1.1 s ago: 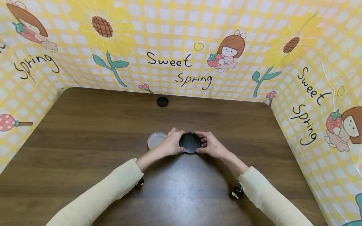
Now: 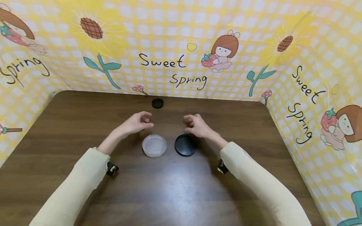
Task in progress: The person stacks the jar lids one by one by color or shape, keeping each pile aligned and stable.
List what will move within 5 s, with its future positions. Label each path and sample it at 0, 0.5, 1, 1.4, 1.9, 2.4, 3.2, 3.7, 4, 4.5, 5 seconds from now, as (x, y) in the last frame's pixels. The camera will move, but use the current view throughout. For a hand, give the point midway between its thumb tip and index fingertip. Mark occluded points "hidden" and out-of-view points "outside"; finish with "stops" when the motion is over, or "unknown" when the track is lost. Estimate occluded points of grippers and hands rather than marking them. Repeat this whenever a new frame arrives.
small black jar lid: (157, 103) (157, 103) (157, 103) (157, 103) (158, 103) (159, 105) (161, 107) (161, 110) (162, 113) (165, 119) (173, 128)
left hand: (147, 120) (148, 109) (148, 105) (149, 102) (151, 103) (152, 105) (153, 107) (153, 110) (154, 112) (158, 119) (166, 128)
right hand: (178, 123) (167, 112) (162, 105) (159, 102) (156, 102) (155, 104) (158, 106) (159, 109) (159, 112) (163, 118) (171, 127)

